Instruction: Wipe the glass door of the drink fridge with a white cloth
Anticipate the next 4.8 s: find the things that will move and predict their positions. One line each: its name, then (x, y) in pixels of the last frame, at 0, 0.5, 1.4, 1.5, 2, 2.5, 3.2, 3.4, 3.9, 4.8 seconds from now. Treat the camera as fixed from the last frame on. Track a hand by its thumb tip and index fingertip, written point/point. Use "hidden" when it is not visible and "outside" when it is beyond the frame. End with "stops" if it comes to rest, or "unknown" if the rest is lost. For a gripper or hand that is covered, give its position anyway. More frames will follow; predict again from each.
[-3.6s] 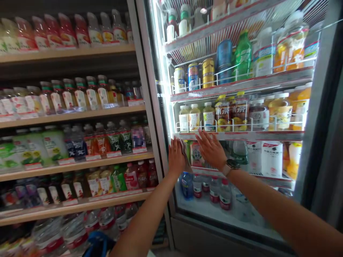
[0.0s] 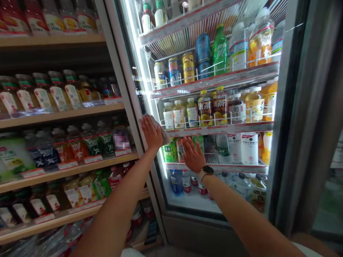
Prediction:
white cloth: (157, 131) (175, 165) (180, 158) (176, 151) (176, 152) (172, 140) (177, 159) (174, 144) (173, 162) (174, 166)
left hand: (159, 127)/(147, 118) (181, 163)/(171, 152) (181, 157)/(179, 147) (180, 149)/(178, 138) (180, 152)/(178, 141) (180, 142)/(174, 130) (180, 159)/(178, 149) (179, 146)/(176, 135) (178, 164)/(177, 154) (179, 167)/(179, 157)

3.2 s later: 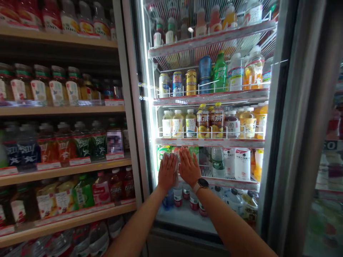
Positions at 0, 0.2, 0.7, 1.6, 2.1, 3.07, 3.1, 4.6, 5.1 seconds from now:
white cloth: (172, 168) (171, 152) (168, 171) (169, 176) (170, 149) (171, 160) (171, 161) (170, 149) (168, 174)
left hand: (175, 169)/(175, 157) (175, 155)/(174, 143) (172, 173)/(173, 162) (173, 177)/(174, 167) (175, 151)/(173, 139) (175, 162)/(176, 150) (175, 165)/(176, 153) (174, 151)/(171, 138) (172, 175)/(175, 165)

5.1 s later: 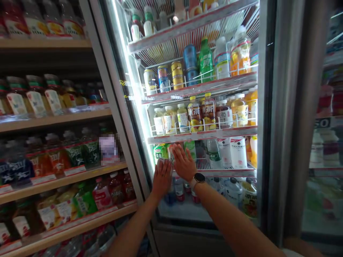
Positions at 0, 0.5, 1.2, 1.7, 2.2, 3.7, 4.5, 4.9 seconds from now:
white cloth: (164, 173) (160, 149) (164, 155) (162, 178) (153, 154) (152, 169) (150, 157) (159, 185)
left hand: (169, 173)/(170, 164) (167, 149)/(162, 137) (168, 155)/(162, 144) (168, 177)/(163, 168) (155, 151)/(145, 141) (158, 169)/(151, 160) (157, 158)/(150, 148) (163, 182)/(160, 172)
right hand: (175, 160)/(172, 149) (175, 161)/(172, 149) (175, 161)/(172, 149) (175, 162)/(172, 150) (175, 162)/(172, 150) (166, 173)/(159, 163) stops

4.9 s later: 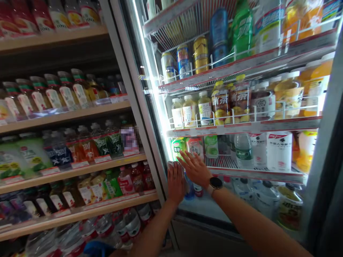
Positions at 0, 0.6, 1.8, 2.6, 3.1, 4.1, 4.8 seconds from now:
white cloth: (178, 178) (196, 141) (209, 172) (213, 170) (202, 145) (198, 148) (222, 165)
left hand: (182, 176)/(179, 165) (202, 141)/(199, 127) (211, 176)/(225, 171) (215, 176)/(228, 170) (203, 137)/(204, 121) (200, 151)/(204, 139) (224, 169)/(222, 149)
right hand: (186, 167)/(177, 157) (228, 154)/(227, 138) (234, 156)/(233, 141) (235, 156)/(234, 141) (236, 156)/(235, 141) (235, 156)/(236, 142) (235, 171)/(231, 155)

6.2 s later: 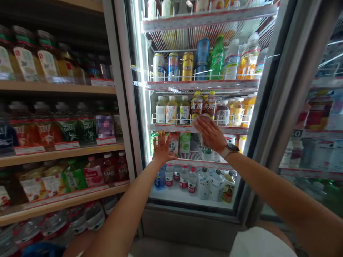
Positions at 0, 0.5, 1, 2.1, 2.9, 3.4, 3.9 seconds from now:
white cloth: (200, 126) (184, 172) (192, 118) (194, 121) (179, 131) (178, 158) (180, 134)
left hand: (178, 157)/(168, 135) (172, 161)/(169, 136) (169, 163)/(169, 136) stops
right hand: (203, 134)/(194, 124) (187, 176)/(178, 174) (194, 127)/(186, 116) (191, 128)/(185, 115) (184, 139)/(173, 131) (182, 165)/(170, 158) (184, 144)/(173, 134)

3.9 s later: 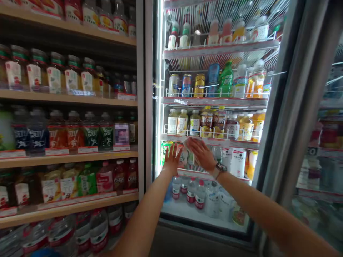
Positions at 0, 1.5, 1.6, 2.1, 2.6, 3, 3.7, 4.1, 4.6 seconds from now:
white cloth: (193, 145) (189, 163) (187, 172) (200, 137) (191, 159) (187, 173) (189, 159) (186, 169) (193, 142)
right hand: (196, 154)/(186, 145) (194, 170)/(183, 162) (194, 181)/(182, 173) (203, 147)/(193, 137) (194, 168)/(185, 158) (193, 180)/(182, 174) (189, 167)/(183, 157) (193, 176)/(181, 169) (193, 149)/(187, 138)

